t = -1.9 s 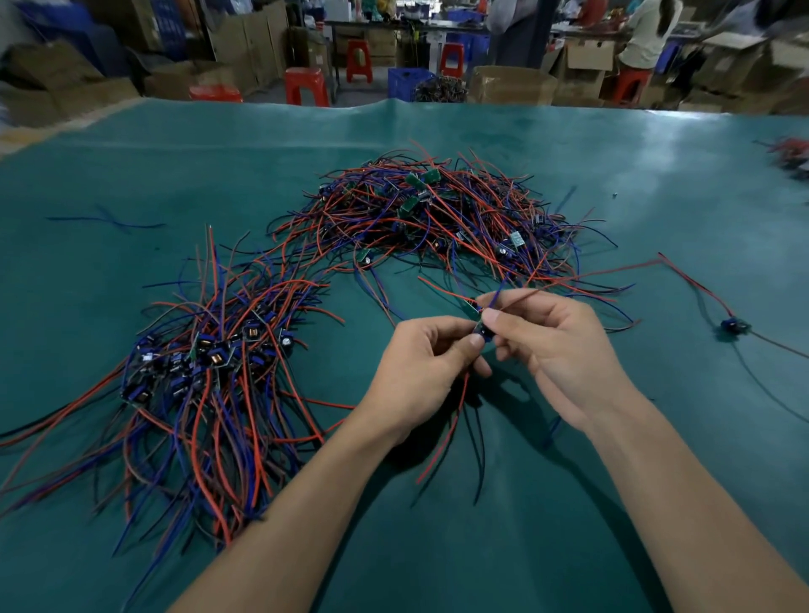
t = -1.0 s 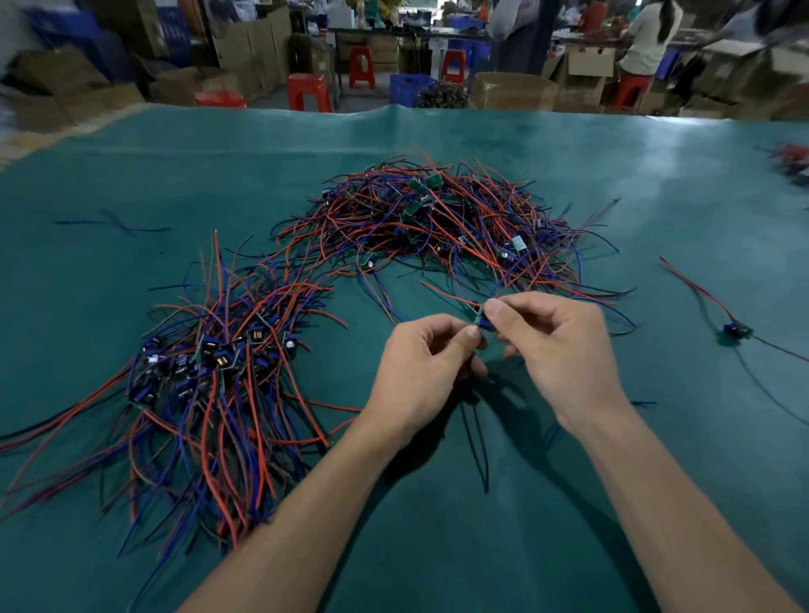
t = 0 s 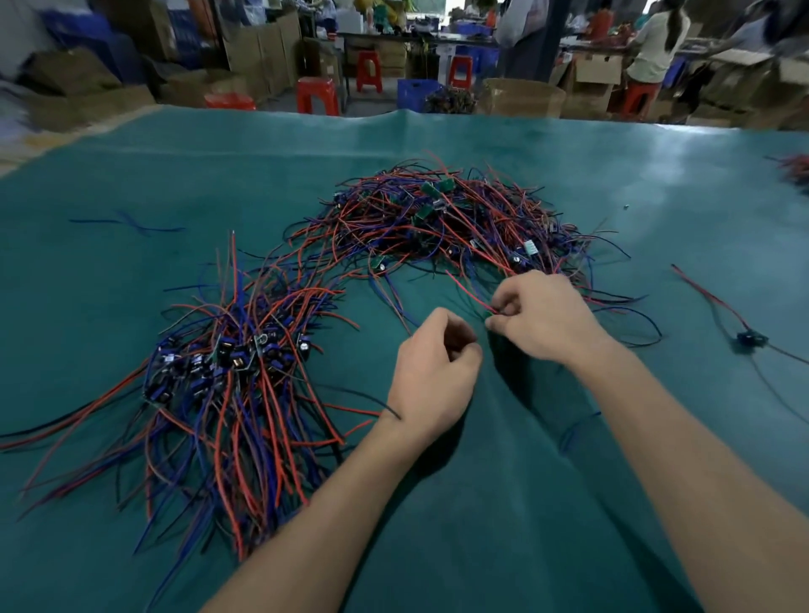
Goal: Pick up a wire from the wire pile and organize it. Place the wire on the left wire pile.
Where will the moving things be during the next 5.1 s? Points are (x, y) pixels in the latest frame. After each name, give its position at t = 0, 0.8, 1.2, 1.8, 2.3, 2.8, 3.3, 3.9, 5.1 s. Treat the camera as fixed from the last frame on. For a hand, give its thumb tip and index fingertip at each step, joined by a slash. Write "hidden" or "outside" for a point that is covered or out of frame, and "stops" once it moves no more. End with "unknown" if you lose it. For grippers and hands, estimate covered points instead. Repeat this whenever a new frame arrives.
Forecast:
small circuit board with colored wires: (497, 312) (459, 322) (457, 315) (504, 341) (509, 338) (527, 286) (291, 258) hidden hidden
small circuit board with colored wires: hidden hidden hidden hidden (595, 336) hidden hidden (593, 282) (493, 313)
left hand: (472, 345)/(469, 340) (462, 335)/(472, 332) (451, 327)/(475, 320) (487, 339)/(507, 369) (488, 333)/(514, 366) (482, 328)/(495, 362) (493, 339)/(501, 360) (484, 337)/(493, 352) (479, 332)/(491, 359)
right hand: (479, 325)/(490, 315) (511, 307)/(513, 288) (485, 330)/(479, 322) (505, 323)/(490, 327) (631, 276)/(626, 288) (509, 294)/(510, 298) (387, 184)/(411, 219) (577, 289)/(588, 287) (637, 287)/(628, 294)

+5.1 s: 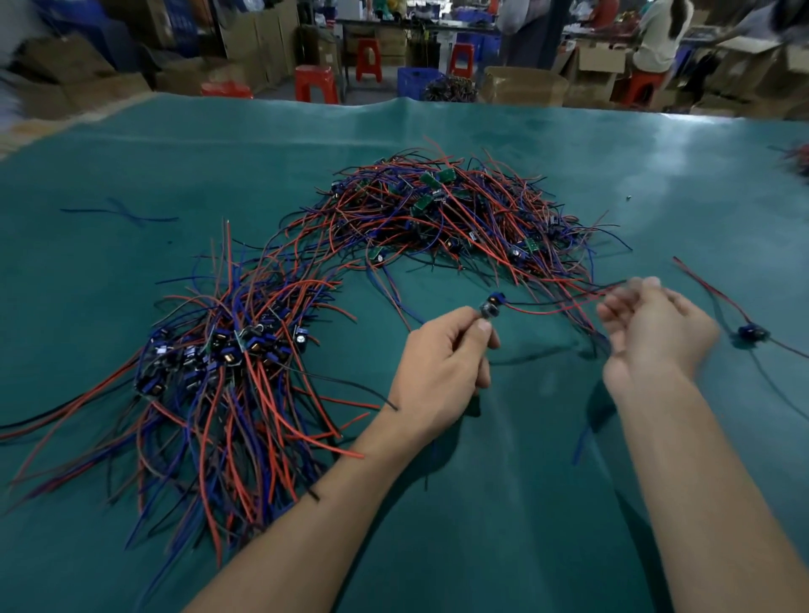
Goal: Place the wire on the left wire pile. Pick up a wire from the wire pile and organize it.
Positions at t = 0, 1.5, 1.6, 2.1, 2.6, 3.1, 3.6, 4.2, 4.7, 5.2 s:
small circuit board with colored wires: (493, 305) (235, 401) stops
small circuit board with colored wires: hidden (531, 247) (528, 250) (490, 323) (501, 328) (533, 311) (508, 331) (491, 303) (616, 181) hidden
left hand: (479, 323)/(490, 352) (494, 324)/(502, 359) (494, 323)/(504, 356) (483, 308)/(478, 354) (483, 346)/(491, 337) (487, 305)/(499, 342) (500, 346)/(503, 354) (480, 320)/(481, 326) (514, 351)/(516, 367) (491, 342)/(496, 343)
right hand: (640, 278)/(630, 285) (553, 306)/(580, 310) (558, 303)/(580, 311) (474, 383)/(477, 368) (511, 311)/(519, 332) (547, 298)/(522, 290) (505, 310)/(502, 319) (616, 267)/(593, 295) (616, 170)/(619, 170) (495, 260)/(493, 256)

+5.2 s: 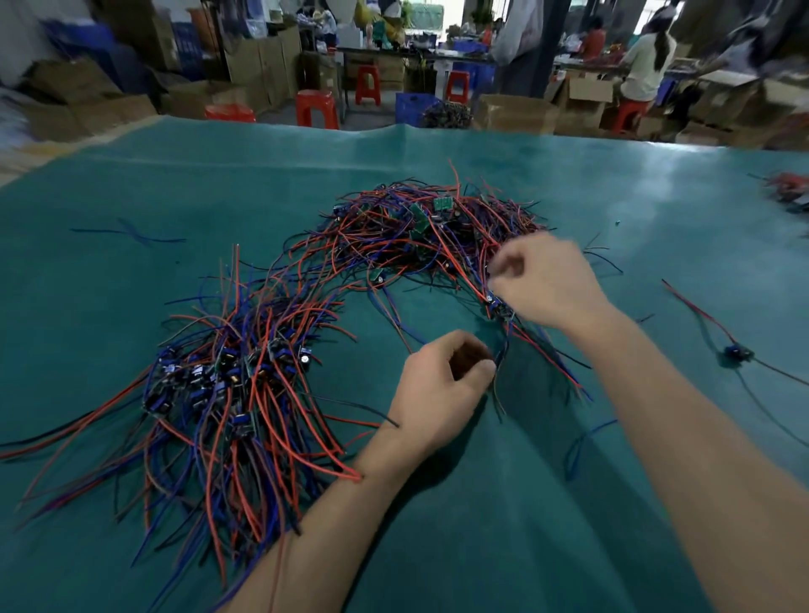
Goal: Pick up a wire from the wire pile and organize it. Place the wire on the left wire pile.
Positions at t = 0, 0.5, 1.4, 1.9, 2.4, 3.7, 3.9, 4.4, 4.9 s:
small circuit board with colored wires: (493, 298) (576, 300) (478, 345) (491, 348) (527, 334) (421, 125) hidden hidden hidden
small circuit board with colored wires: hidden hidden hidden hidden hidden (493, 306) (493, 306) (533, 302) (502, 345)
left hand: (487, 363)/(491, 364) (478, 357)/(482, 352) (472, 346)/(471, 370) (481, 358)/(488, 367) (486, 360)/(503, 379) (491, 359)/(501, 377) (476, 349)/(482, 358) (476, 337)/(481, 348) (492, 352)/(497, 378)
right hand: (491, 284)/(489, 280) (567, 300)/(581, 293) (469, 373)/(481, 344) (487, 342)/(482, 338) (573, 296)/(583, 300) (395, 126)/(389, 151) (417, 248)/(422, 256) (537, 316)/(538, 300) (503, 332)/(500, 333)

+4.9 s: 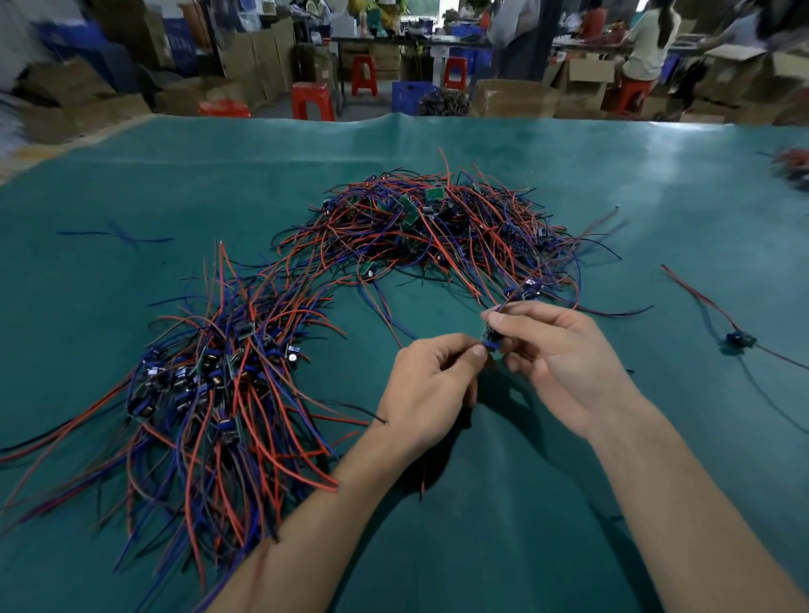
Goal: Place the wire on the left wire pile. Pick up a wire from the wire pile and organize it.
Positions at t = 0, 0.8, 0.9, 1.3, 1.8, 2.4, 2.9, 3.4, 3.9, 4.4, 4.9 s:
small circuit board with colored wires: (492, 337) (480, 316) (522, 284) (317, 151) hidden hidden hidden hidden hidden hidden hidden
small circuit board with colored wires: hidden hidden hidden hidden (532, 301) (468, 318) (466, 327) (485, 330) (499, 348) (503, 360) (503, 348)
left hand: (483, 344)/(489, 371) (465, 331)/(477, 359) (481, 338)/(491, 366) (471, 350)/(484, 374) (469, 347)/(481, 351) (461, 325)/(472, 338) (472, 348)/(461, 333) (468, 339)/(483, 354) (482, 359)/(493, 372) (483, 364)/(492, 382) (484, 358)/(491, 378)
right hand: (491, 324)/(490, 325) (463, 321)/(469, 333) (506, 289)/(508, 302) (294, 118)/(324, 188) (527, 313)/(533, 306) (467, 321)/(468, 315) (475, 324)/(477, 318) (496, 318)/(491, 301) (499, 334)/(498, 308) (577, 302)/(586, 293) (496, 325)/(498, 332)

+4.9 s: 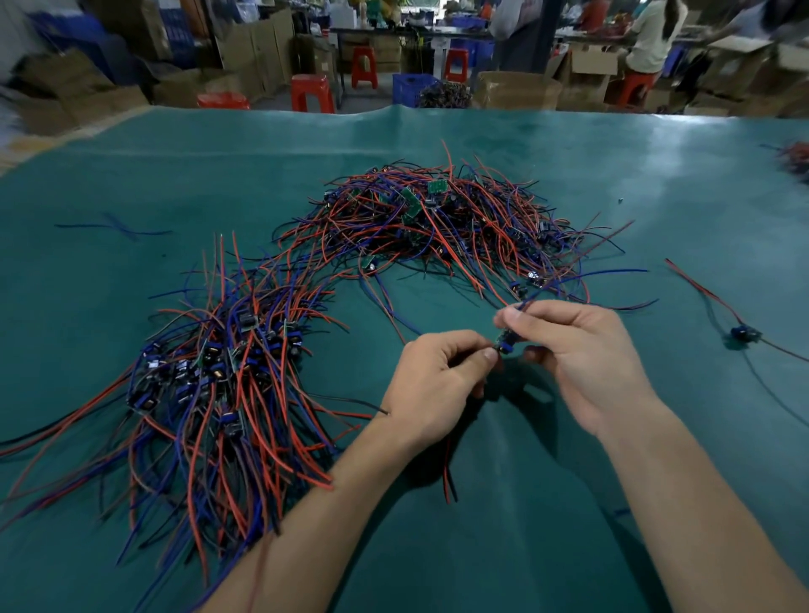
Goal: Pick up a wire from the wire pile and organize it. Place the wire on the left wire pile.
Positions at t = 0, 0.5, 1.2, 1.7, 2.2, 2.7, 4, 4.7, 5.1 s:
small circuit board with colored wires: (507, 341) (470, 316) (638, 62) (285, 355) (285, 355) (285, 355) (285, 355) hidden hidden
small circuit board with colored wires: (518, 291) (518, 291) (518, 291) (518, 285) (482, 322) (477, 325) (646, 223) hidden hidden
small circuit board with colored wires: (533, 277) (533, 277) (533, 277) (533, 277) (533, 277) (533, 277) (533, 277) (535, 277) (524, 255)
left hand: (487, 351)/(494, 371) (451, 330)/(467, 348) (476, 351)/(491, 365) (471, 340)/(480, 342) (496, 329)/(484, 336) (468, 335)/(477, 336) (489, 350)/(492, 369) (473, 339)/(479, 349) (483, 323)/(483, 335)
right hand: (500, 318)/(502, 325) (669, 277)/(653, 286) (617, 63)/(609, 77) (521, 295)/(512, 286) (478, 318)/(489, 313) (490, 315)/(488, 307) (634, 207)/(630, 230) (531, 288)/(537, 284) (510, 250)/(527, 257)

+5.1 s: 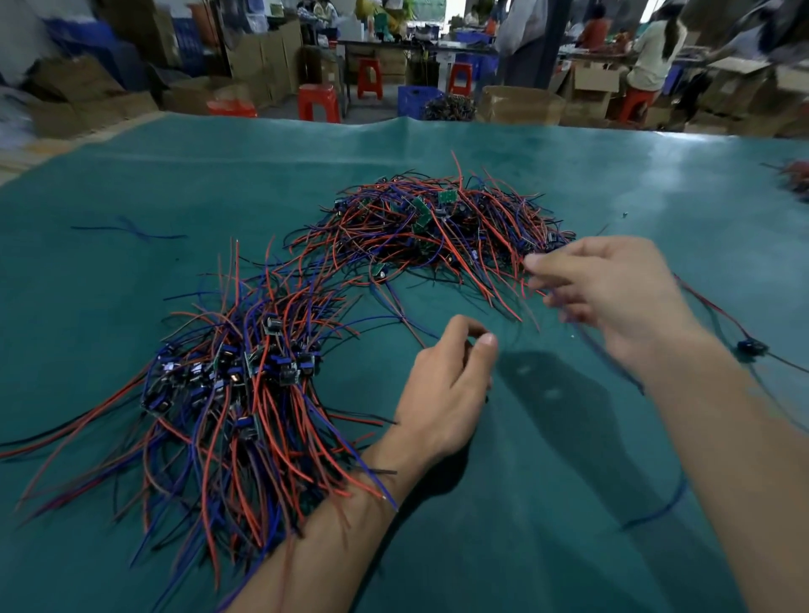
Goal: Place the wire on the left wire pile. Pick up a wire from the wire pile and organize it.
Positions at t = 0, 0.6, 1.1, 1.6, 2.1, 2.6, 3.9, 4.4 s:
small circuit board with colored wires: (537, 268) (477, 330) (505, 333) (485, 314) (609, 124) hidden hidden hidden
small circuit board with colored wires: hidden hidden hidden hidden hidden (398, 302) (481, 345) (490, 335)
left hand: (494, 333)/(494, 345) (470, 341)/(473, 365) (487, 349)/(499, 376) (474, 334)/(476, 354) (498, 357)/(499, 380) (491, 371)/(494, 381) (477, 354)/(459, 322) (486, 357)/(481, 350)
right hand: (521, 262)/(537, 270) (488, 317)/(480, 342) (522, 307)/(526, 312) (502, 308)/(489, 334) (570, 140)/(560, 151) (402, 296)/(420, 299) (493, 343)/(499, 369) (468, 337)/(492, 340)

